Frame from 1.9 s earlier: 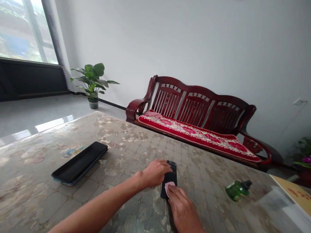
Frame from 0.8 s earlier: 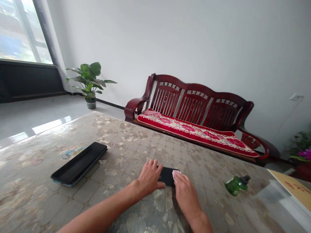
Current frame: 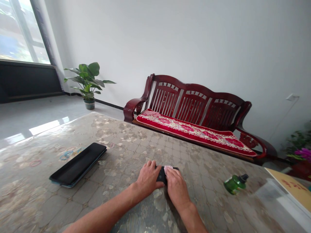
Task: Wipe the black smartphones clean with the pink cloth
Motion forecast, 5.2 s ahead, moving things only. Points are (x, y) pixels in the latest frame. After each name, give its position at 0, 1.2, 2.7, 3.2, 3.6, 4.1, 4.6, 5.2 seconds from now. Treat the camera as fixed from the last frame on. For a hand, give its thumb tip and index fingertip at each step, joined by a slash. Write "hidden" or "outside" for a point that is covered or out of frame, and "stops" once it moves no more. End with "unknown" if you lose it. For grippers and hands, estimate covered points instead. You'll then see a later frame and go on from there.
dark smartphone with blue-grey back: (163, 175) (166, 174) (163, 164) (171, 163) (173, 161) (173, 160) (175, 161) (165, 165)
small pink cloth: (168, 170) (179, 175) (178, 159) (178, 158) (182, 156) (183, 154) (186, 153) (172, 156)
left hand: (162, 186)/(161, 170) (160, 184)/(160, 172) (155, 165)/(154, 166) (171, 163)/(169, 163) (171, 161)/(169, 162) (173, 159)/(172, 161) (173, 157)/(173, 157) (166, 158)/(164, 160)
right hand: (171, 176)/(164, 168) (181, 180)/(174, 173) (179, 166)/(174, 156) (181, 165)/(177, 157) (185, 162)/(181, 155) (187, 162)/(183, 152) (192, 158)/(187, 152) (175, 164)/(172, 154)

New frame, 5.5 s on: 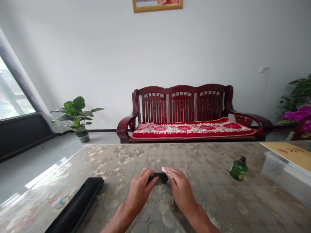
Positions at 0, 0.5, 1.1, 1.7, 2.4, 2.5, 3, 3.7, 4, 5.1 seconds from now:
dark smartphone with blue-grey back: (159, 177) (160, 179) (158, 180) (164, 175) (170, 169) (170, 170) (169, 171) (167, 172) (163, 173) (161, 175)
small pink cloth: (165, 170) (170, 168) (168, 168) (174, 165) (175, 162) (175, 162) (174, 161) (174, 161) (172, 171) (169, 178)
left hand: (156, 176)/(157, 178) (155, 184)/(156, 184) (154, 185)/(154, 186) (157, 181)/(160, 178) (167, 170)/(167, 169) (167, 170)/(167, 169) (166, 171)/(167, 168) (163, 172)/(164, 169) (159, 170)/(159, 166) (156, 167)/(155, 165)
right hand: (169, 175)/(163, 169) (174, 175)/(167, 167) (172, 178)/(164, 167) (178, 170)/(172, 163) (180, 168)/(174, 163) (181, 168)/(175, 163) (181, 169)/(175, 162) (180, 167)/(175, 160) (173, 172)/(169, 166) (169, 177)/(164, 174)

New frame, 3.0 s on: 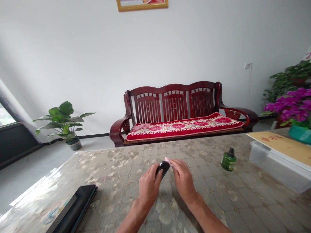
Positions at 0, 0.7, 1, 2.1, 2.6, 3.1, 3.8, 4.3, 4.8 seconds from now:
dark smartphone with blue-grey back: (163, 170) (162, 171) (158, 173) (155, 175) (162, 182) (172, 187) stops
small pink cloth: (168, 160) (168, 159) (167, 169) (164, 177) (175, 164) (174, 167) (167, 172) (169, 169) (170, 171)
left hand: (160, 170)/(162, 167) (158, 171)/(159, 169) (153, 170)/(153, 166) (150, 167)/(150, 165) (159, 166)/(158, 163) (166, 178)/(166, 165) (168, 203)/(169, 187) (171, 208)/(172, 189) (172, 208)/(173, 189)
right hand: (174, 166)/(168, 160) (173, 165)/(168, 159) (167, 171)/(164, 165) (164, 176)/(159, 174) (179, 164)/(177, 161) (177, 167)/(176, 165) (173, 174)/(167, 170) (176, 175)/(166, 168) (178, 178)/(167, 171)

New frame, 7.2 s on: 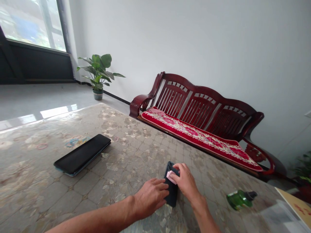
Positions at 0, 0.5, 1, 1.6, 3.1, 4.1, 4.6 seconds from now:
right hand: (174, 173)/(173, 171) (173, 181)/(167, 175) (171, 177)/(167, 176) (173, 182)/(168, 177) (175, 184)/(170, 182) (172, 181)/(168, 179) (175, 180)/(172, 177)

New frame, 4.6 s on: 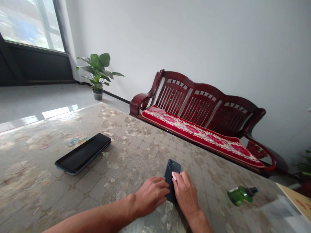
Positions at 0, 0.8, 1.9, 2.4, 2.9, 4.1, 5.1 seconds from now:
right hand: (176, 177)/(173, 174) (174, 183)/(168, 179) (181, 182)/(174, 175) (177, 183)/(170, 179) (175, 179)/(168, 176) (184, 178)/(175, 173) (179, 178)/(171, 174)

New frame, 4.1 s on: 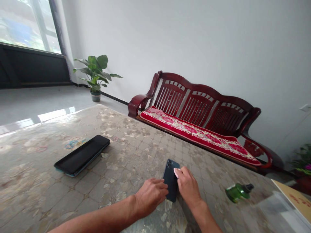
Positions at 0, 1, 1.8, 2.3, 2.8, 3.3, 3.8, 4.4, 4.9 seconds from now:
small pink cloth: (176, 172) (172, 171) (170, 175) (172, 182) (172, 181) (175, 177) (175, 177) (177, 169) (177, 168)
left hand: (166, 197)/(165, 198) (166, 197)/(166, 198) (166, 198)/(164, 200) (166, 193)/(163, 197) (165, 173)/(176, 175) (159, 177)/(169, 168) (161, 185)/(161, 171) (160, 186)/(162, 174) (159, 186)/(162, 174)
right hand: (182, 177)/(174, 173) (178, 177)/(170, 174) (176, 179)/(168, 176) (177, 186)/(169, 185) (174, 184)/(170, 184) (179, 179)/(174, 181) (180, 182)/(173, 178) (180, 173)/(174, 170) (180, 171)/(174, 169)

